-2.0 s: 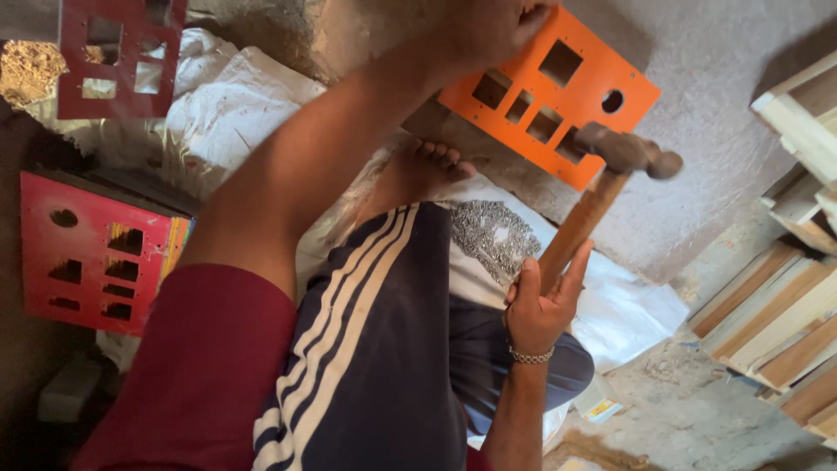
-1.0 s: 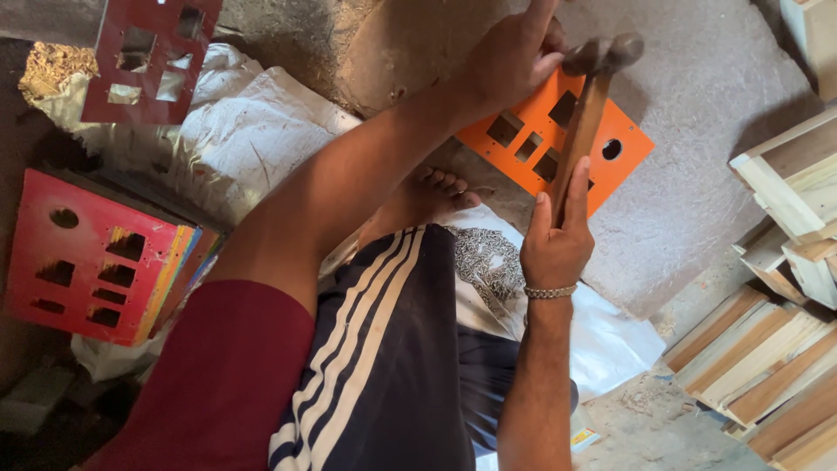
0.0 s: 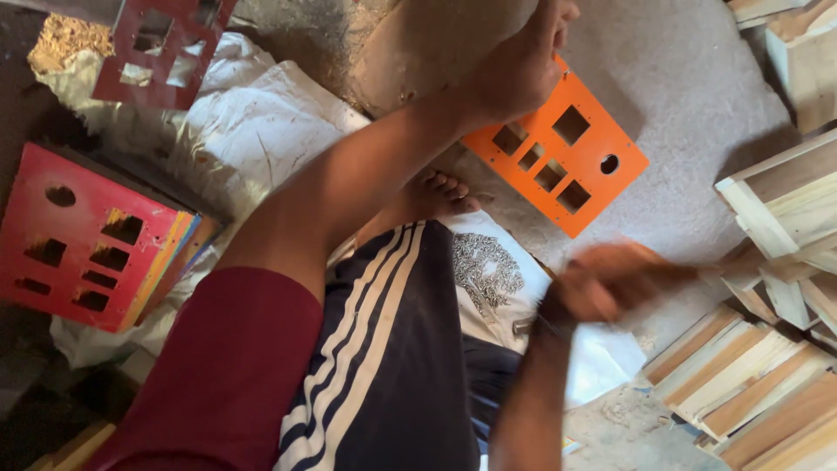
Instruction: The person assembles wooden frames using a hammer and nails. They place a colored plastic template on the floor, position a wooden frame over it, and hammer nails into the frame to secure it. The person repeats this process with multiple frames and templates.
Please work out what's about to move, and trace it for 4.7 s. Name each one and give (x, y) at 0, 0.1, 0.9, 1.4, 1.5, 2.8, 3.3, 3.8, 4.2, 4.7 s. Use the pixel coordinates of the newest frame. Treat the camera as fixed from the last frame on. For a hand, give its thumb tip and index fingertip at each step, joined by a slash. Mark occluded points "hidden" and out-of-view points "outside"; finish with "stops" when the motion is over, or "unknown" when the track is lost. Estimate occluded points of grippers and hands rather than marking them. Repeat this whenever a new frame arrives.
ball-peen hammer with wooden handle: (693, 272) (591, 127) (605, 268) (574, 281) (624, 287) (543, 289) (579, 275) (592, 286) (580, 289) (554, 303)
wooden frame with orange template: (556, 150) (556, 144) (556, 139) (696, 134) (703, 134) hidden (546, 156) (551, 159) (568, 166) (576, 164)
left hand: (552, 59)/(570, 10) (552, 55)/(569, 11) (512, 116)/(496, 66) (651, 159)/(707, 88) (638, 164)/(682, 118) unknown
right hand: (576, 214)/(625, 198) (552, 201)/(592, 174) (546, 289)/(600, 284) (523, 309)/(569, 294) (557, 321)/(611, 310) (512, 324)/(541, 303) (551, 299)/(578, 277) (568, 307)/(590, 283) (562, 313)/(580, 288) (534, 322)/(527, 299)

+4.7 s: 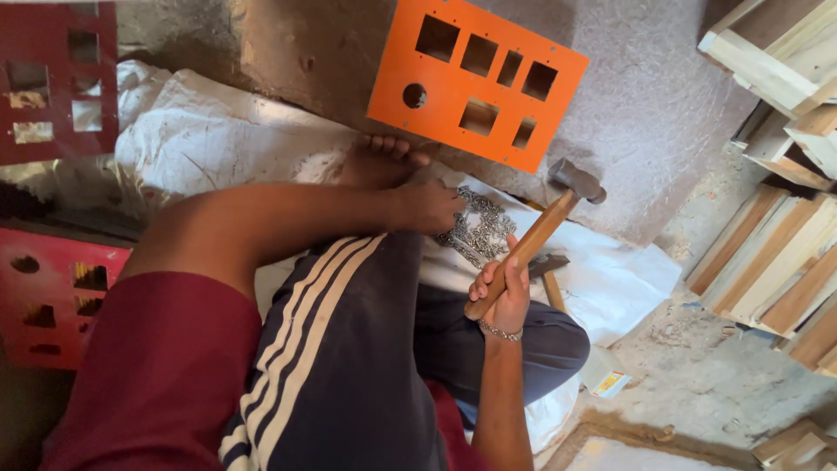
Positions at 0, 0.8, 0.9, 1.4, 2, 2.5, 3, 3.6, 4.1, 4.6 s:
ball-peen hammer with wooden handle: (539, 235) (536, 232) (538, 232) (555, 208) (560, 121) (574, 125) (565, 108) (584, 168) (557, 226) (540, 236)
wooden frame with orange template: (477, 81) (477, 81) (477, 81) (469, 69) (455, 73) (460, 69) (455, 69) (449, 74) (467, 83) (467, 83)
left hand: (442, 228)/(436, 222) (542, 33)/(554, 30) (541, 36)/(550, 34) (534, 40)/(544, 41) (536, 36)/outside (537, 38)/outside (519, 30)/outside (519, 33)/outside (438, 222)/(434, 216) (441, 229)/(443, 227)
right hand: (519, 262)/(512, 238) (519, 259)/(513, 231) (523, 262)/(518, 232) (513, 255)/(558, 231) (524, 193)/(567, 156) (533, 197)/(579, 160) (521, 180)/(565, 143) (525, 221)/(581, 197) (532, 258)/(533, 232) (529, 257)/(518, 228)

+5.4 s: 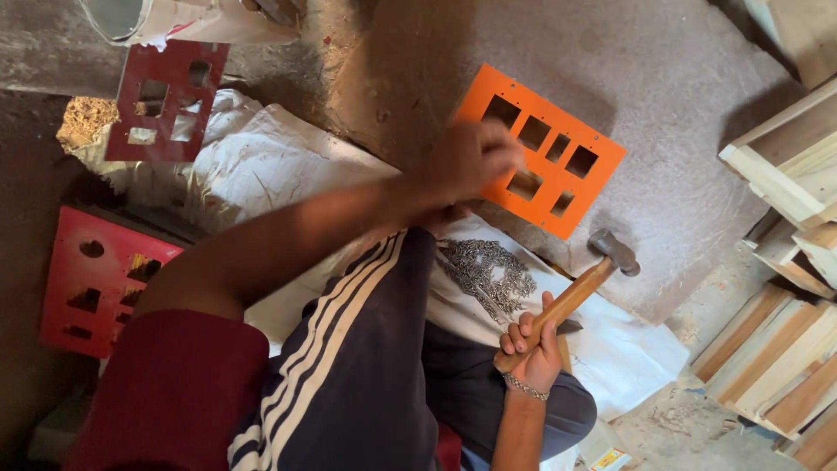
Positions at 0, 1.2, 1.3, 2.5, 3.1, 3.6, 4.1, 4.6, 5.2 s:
ball-peen hammer with wooden handle: (573, 298) (550, 171) (552, 160) (535, 144) (513, 137) (534, 136) (567, 294) (560, 279) (556, 272)
wooden frame with orange template: (534, 152) (515, 150) (513, 148) (514, 148) (508, 146) (510, 135) (518, 157) (761, 196) hidden
left hand: (514, 166)/(516, 161) (505, 90)/(508, 85) (504, 90)/(508, 79) (502, 82)/(494, 32) (485, 65)/(488, 36) (483, 51)/(484, 29) (443, 140)/(460, 153) (548, 225)/(570, 187) unknown
right hand: (555, 323)/(549, 296) (506, 240)/(550, 207) (508, 230)/(550, 195) (505, 217)/(541, 175) (515, 208)/(542, 167) (501, 212)/(541, 175) (540, 311)/(577, 292) (532, 294)/(564, 274) (526, 298)/(557, 279)

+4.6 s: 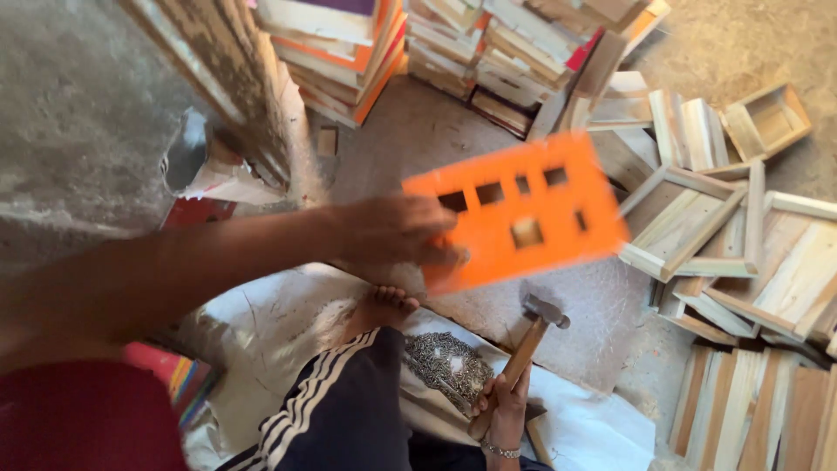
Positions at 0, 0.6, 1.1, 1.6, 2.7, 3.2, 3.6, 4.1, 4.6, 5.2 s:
ball-peen hammer with wooden handle: (521, 358) (515, 355) (512, 359) (520, 360) (533, 353) (540, 294) (523, 366) (625, 366) (545, 329) (538, 362)
bare wooden frame: (677, 220) (677, 220) (677, 220) (608, 227) (462, 228) (459, 229) (451, 227) (504, 234) (496, 231) (462, 216)
left hand: (439, 266)/(448, 243) (592, 4)/outside (585, 193)/(615, 170) (561, 257)/(576, 257) (458, 222)/(467, 214) (456, 225)/(461, 220) (417, 253)/(396, 192) (442, 241)/(445, 224) (434, 245)/(431, 224) (445, 221)/(445, 201)
right hand: (500, 377)/(525, 355) (497, 383)/(524, 364) (500, 377)/(518, 355) (510, 378)/(528, 360) (503, 371)/(508, 366) (530, 328)/(536, 319) (477, 401)/(488, 396) (486, 342)/(500, 333) (480, 360)/(489, 357) (494, 394)/(502, 392)

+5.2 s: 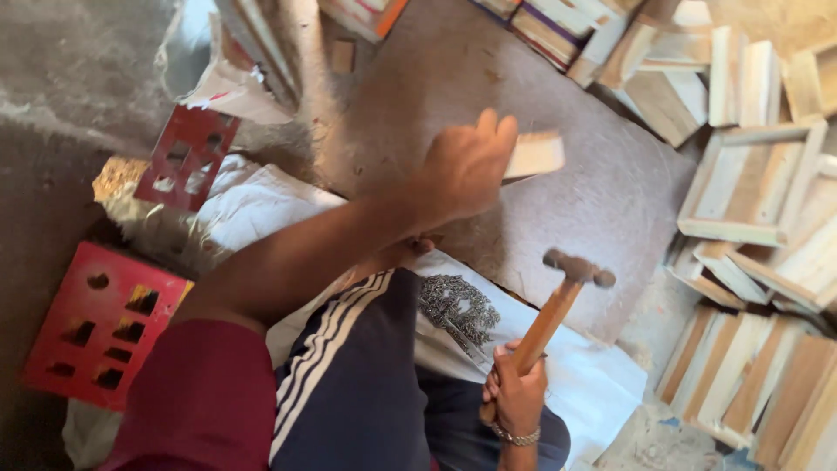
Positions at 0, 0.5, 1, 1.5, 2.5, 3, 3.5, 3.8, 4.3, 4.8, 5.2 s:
ball-peen hammer with wooden handle: (547, 321) (578, 255) (554, 342) (567, 311) (550, 321) (540, 333) stops
bare wooden frame: (513, 157) (521, 166) (505, 191) (507, 198) (507, 198) (507, 198) (504, 198) (501, 199) (497, 203) (499, 204) hidden
red template with cutouts: (102, 327) (102, 327) (102, 327) (76, 383) (485, 187) (518, 190) (506, 182) (502, 183) (500, 189) (506, 190) (519, 194)
left hand: (489, 160)/(495, 137) (513, 161)/(516, 150) (486, 161)/(463, 148) (209, 334)/(201, 324) (462, 241)/(457, 222) (466, 162)/(462, 136) (463, 138)/(454, 139) (463, 137)/(457, 138) (459, 140)/(458, 135) (453, 167)/(447, 175) (461, 174)/(451, 151)
right hand: (501, 346)/(508, 345) (518, 292)/(531, 293) (518, 356)/(519, 356) (512, 314)/(512, 320) (510, 336)/(517, 333) (525, 283)/(562, 256) (528, 259)/(534, 233) (521, 262)/(531, 236) (516, 264)/(536, 235) (529, 241)/(538, 240) (544, 276)/(569, 267)

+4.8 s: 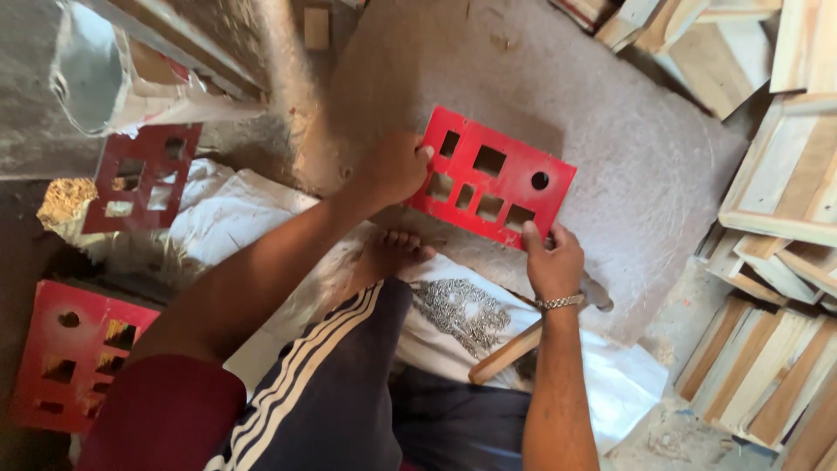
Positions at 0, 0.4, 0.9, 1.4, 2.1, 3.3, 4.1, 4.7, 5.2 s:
ball-peen hammer with wooden handle: (534, 336) (534, 336) (552, 314) (555, 319) (555, 317) (574, 211) (568, 205) (647, 279) (578, 244)
left hand: (431, 146)/(426, 153) (435, 161)/(421, 133) (450, 313)/(450, 308) (479, 308)/(487, 307) (545, 145)/(555, 135) (541, 154)/(559, 109) (541, 153)/(551, 102) (529, 147)/(546, 103) (527, 147)/(543, 107)
right hand: (527, 224)/(539, 220) (546, 261)/(577, 247) (519, 334)/(519, 327) (518, 333)/(517, 322) (516, 335)/(517, 321) (538, 265)/(573, 238) (537, 262)/(570, 231) (563, 261)/(618, 255) (538, 288)/(590, 273)

